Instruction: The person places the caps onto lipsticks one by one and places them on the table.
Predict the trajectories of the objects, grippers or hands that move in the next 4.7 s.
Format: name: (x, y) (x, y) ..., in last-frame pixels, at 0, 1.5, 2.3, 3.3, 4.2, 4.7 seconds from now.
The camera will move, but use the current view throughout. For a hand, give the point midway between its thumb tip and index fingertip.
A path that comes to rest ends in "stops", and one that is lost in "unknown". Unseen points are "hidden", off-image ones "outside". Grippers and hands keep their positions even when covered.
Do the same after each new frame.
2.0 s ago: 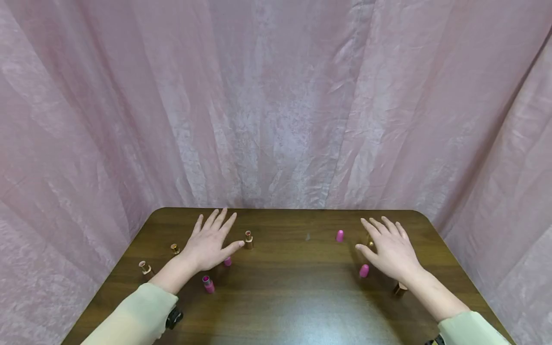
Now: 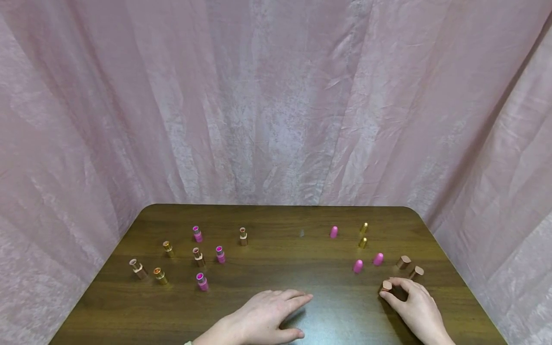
rose-gold lipstick cap: (385, 287) (393, 272) (391, 273) (351, 234) stops
pink lipstick: (202, 282) (202, 282) (211, 281) (267, 238) (237, 281) (236, 282)
left hand: (305, 312) (197, 278) (210, 281) (263, 239) (236, 283) (197, 252)
right hand: (378, 286) (387, 271) (386, 272) (349, 233) stops

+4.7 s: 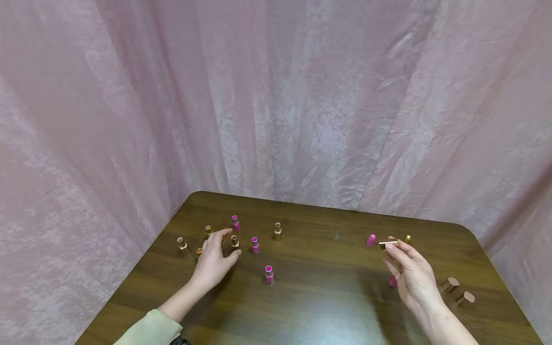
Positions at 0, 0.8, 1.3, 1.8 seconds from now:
rose-gold lipstick: (235, 243) (235, 244) (248, 229) (284, 219)
left hand: (235, 241) (234, 245) (246, 231) (275, 222)

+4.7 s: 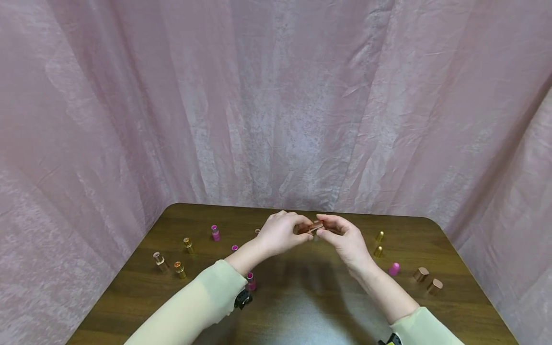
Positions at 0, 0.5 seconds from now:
right hand: (314, 223) (351, 225)

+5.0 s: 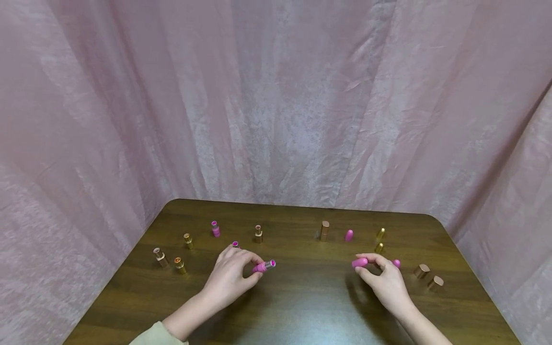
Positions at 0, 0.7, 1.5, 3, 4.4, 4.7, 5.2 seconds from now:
pink lipstick: (264, 266) (296, 253) (304, 254) (310, 261) (309, 235) stops
pink lipstick cap: (360, 263) (344, 256) (326, 255) (316, 255) (309, 227) stops
left hand: (260, 270) (290, 253) (297, 253) (308, 262) (306, 231) (303, 228) (305, 274)
right hand: (352, 260) (338, 253) (319, 253) (325, 258) (365, 269) (389, 261) (392, 262)

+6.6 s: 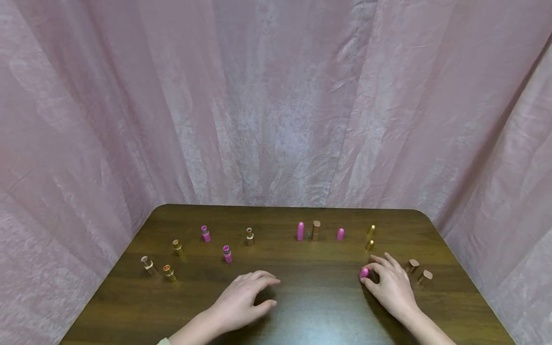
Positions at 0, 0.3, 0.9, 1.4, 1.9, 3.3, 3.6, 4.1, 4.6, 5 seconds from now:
pink lipstick cap: (364, 273) (365, 273) (359, 267) (344, 270) (338, 271) (343, 259) (337, 257) (328, 255) (320, 255) (315, 256)
pink lipstick: (228, 254) (228, 254) (228, 254) (227, 253) (227, 252) (255, 257) (271, 258) (291, 257) (298, 255) (297, 257)
left hand: (275, 290) (251, 279) (221, 253) (225, 255) (226, 255) (250, 259) (265, 259) (284, 257) (291, 256) (294, 256)
right hand: (360, 275) (359, 275) (352, 269) (336, 272) (331, 274) (333, 260) (328, 257) (319, 255) (313, 255) (307, 255)

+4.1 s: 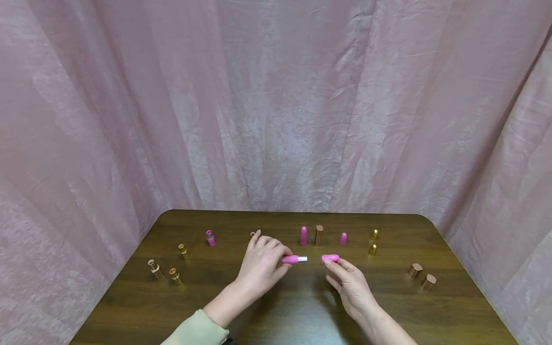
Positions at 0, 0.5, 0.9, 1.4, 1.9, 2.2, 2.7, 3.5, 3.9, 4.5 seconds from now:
pink lipstick cap: (330, 258) (322, 257) (317, 258) (316, 259) (316, 259) (317, 260) (314, 264) (293, 235) stops
pink lipstick: (294, 259) (301, 258) (300, 259) (300, 260) (300, 261) (301, 261) (300, 268) (292, 244) stops
left hand: (287, 260) (294, 258) (296, 259) (298, 260) (298, 260) (299, 261) (299, 267) (291, 244) (292, 241) (287, 256)
right hand: (321, 258) (315, 257) (309, 258) (307, 258) (310, 258) (310, 259) (307, 263) (334, 265) (342, 271) (398, 265)

